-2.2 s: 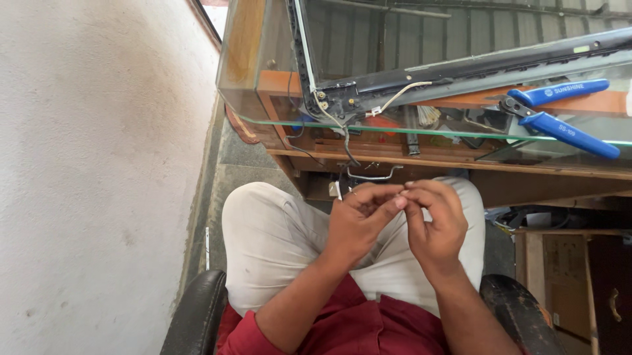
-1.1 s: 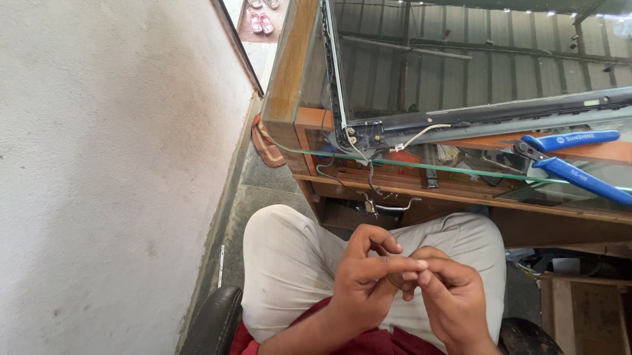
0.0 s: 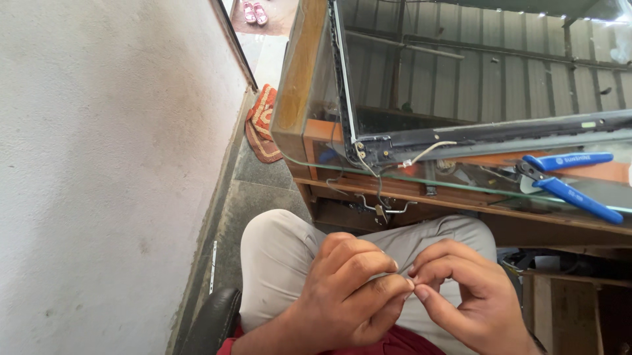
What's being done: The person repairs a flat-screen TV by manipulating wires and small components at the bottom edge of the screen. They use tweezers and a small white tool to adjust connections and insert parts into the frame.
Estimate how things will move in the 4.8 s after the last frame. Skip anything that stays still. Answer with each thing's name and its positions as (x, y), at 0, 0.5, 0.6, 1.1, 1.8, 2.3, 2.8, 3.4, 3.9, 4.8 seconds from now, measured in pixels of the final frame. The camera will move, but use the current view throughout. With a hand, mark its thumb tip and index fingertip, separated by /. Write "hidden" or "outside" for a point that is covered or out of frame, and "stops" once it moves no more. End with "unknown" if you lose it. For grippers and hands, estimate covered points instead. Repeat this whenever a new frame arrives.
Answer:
small white sliver: hidden (388, 146) (378, 129) (371, 121) (374, 120) hidden hidden hidden hidden hidden
left hand: (407, 291)/(401, 283) (374, 174)/(362, 168) (369, 160)/(362, 154) (358, 137)/(364, 123) (351, 134)/(360, 119) (360, 135)/(367, 123) (363, 147)/(366, 133) (363, 143)/(370, 132) (371, 140)/(369, 129) (331, 167)/(322, 165)
right hand: (419, 289)/(423, 288) (406, 176)/(416, 164) (400, 166)/(407, 151) (402, 163)/(406, 146) (418, 166)/(420, 147) (406, 170)/(404, 151) (410, 154)/(411, 141) (411, 173)/(402, 149) (434, 173)/(403, 149) outside

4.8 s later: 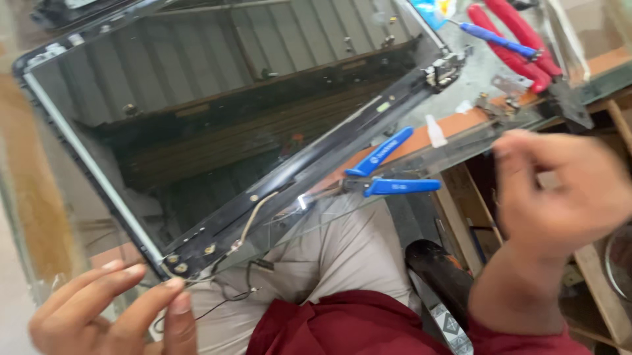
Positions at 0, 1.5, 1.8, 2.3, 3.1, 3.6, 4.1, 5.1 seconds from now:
metal tweezers: hidden hidden (307, 221) (317, 235) (351, 252) (314, 237) (323, 245) (359, 236)
left hand: (185, 282)/(173, 287) (209, 243)/(197, 245) (198, 230)/(186, 226) (196, 216)/(187, 216) (203, 208)/(196, 210) (195, 196)/(193, 201) (199, 207)/(193, 201) (184, 213)/(190, 202)

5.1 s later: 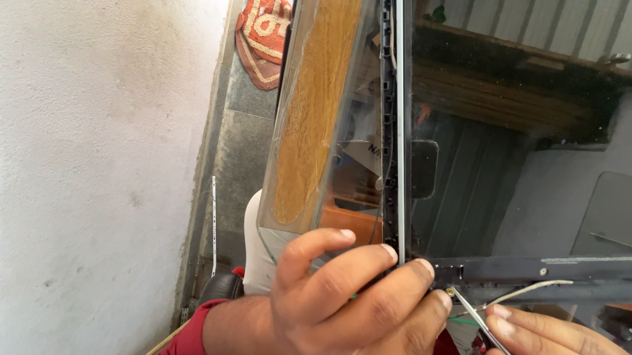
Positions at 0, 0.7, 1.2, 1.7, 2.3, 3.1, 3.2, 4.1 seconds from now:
metal tweezers: (484, 326) (513, 339) outside outside (455, 351) (436, 303) stops
bundle of cotton swabs: hidden hidden hidden hidden hidden (474, 321) outside outside
left hand: (428, 297)/(443, 288) (435, 313)/(442, 305) outside outside/(420, 351) (409, 332)/(397, 324) outside/(421, 351) outside outside
right hand: (512, 320)/(500, 308) (499, 339)/(499, 307) outside (474, 344)/(488, 321) (443, 243)/(449, 242) (486, 327)/(481, 297) outside/(466, 335) outside

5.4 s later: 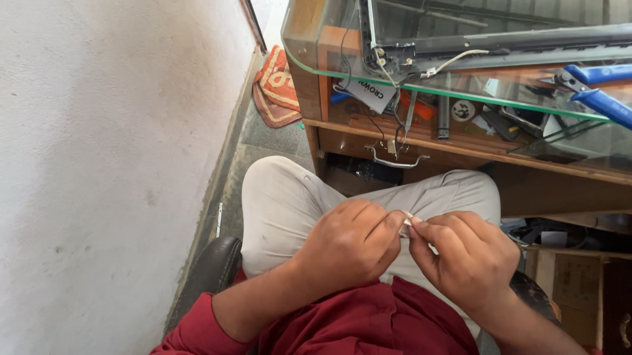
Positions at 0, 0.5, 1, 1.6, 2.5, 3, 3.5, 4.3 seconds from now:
bundle of cotton swabs: (410, 222) (397, 229) (419, 252) (429, 218) (402, 201) (398, 196) (394, 202) (371, 235)
left hand: (394, 234)/(396, 215) (393, 240)/(379, 237) (342, 194)/(336, 196) (377, 194)/(374, 193) (387, 213)/(392, 205) (391, 208)/(386, 199) (395, 218)/(389, 209) (364, 249)/(352, 251)
right hand: (412, 226)/(422, 228) (398, 238)/(406, 235) (420, 238)/(434, 240) (442, 218)/(439, 206) (401, 216)/(405, 186) (402, 217)/(402, 203) (404, 219)/(406, 210) (376, 252)/(380, 245)

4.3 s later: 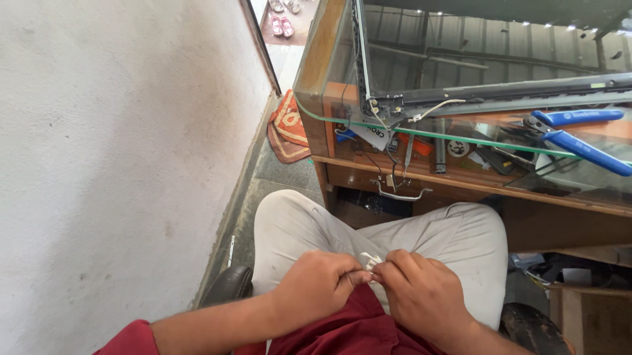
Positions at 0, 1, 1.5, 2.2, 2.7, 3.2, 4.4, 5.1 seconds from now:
bundle of cotton swabs: (372, 262) (364, 277) (367, 290) (410, 220) hidden hidden hidden hidden
single cotton swab: hidden hidden hidden (374, 230) (396, 208) (393, 214) (394, 230) (380, 210)
left hand: (366, 275)/(355, 278) (359, 284)/(343, 287) (354, 285)/(338, 294) (367, 236)/(370, 229) (393, 215)/(397, 211) (387, 219)/(388, 209) (387, 229)/(384, 222) (370, 213)/(371, 210)
right hand: (378, 279)/(381, 272) (370, 292)/(377, 288) (376, 310)/(381, 303) (415, 224)/(418, 217) (436, 140)/(442, 137) (400, 220)/(398, 211) (401, 232)/(400, 233) (430, 216)/(428, 214)

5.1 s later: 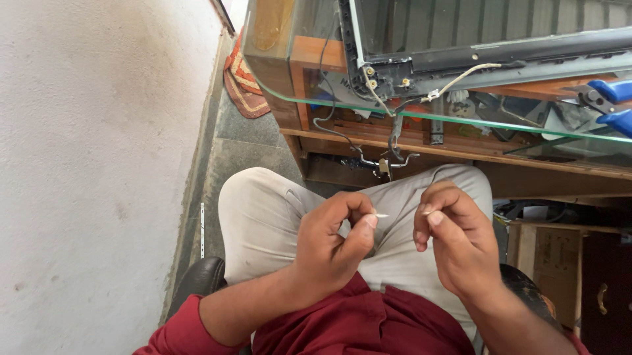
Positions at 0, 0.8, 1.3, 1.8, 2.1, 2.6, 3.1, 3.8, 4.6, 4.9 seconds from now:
single cotton swab: (378, 216) hidden hidden hidden hidden hidden hidden hidden (450, 162) (448, 231)
tiny cotton tuft: (426, 212) (498, 186) (465, 202) (427, 251) hidden hidden hidden hidden hidden hidden
left hand: (366, 221)/(367, 217) (382, 116)/(379, 115) (383, 196)/(375, 193) (426, 260)/(421, 241) (405, 246)/(396, 241) (393, 227)/(391, 217) (340, 162)/(337, 162) (378, 125)/(379, 118) (388, 178)/(390, 174) (430, 258)/(417, 237)
right hand: (434, 214)/(432, 213) (504, 193)/(504, 187) (467, 206)/(473, 198) (421, 250)/(429, 243) (420, 253)/(429, 227) (437, 219)/(445, 196) (404, 111)/(409, 111) (402, 107)/(410, 99) (458, 160)/(452, 169) (458, 226)/(446, 234)

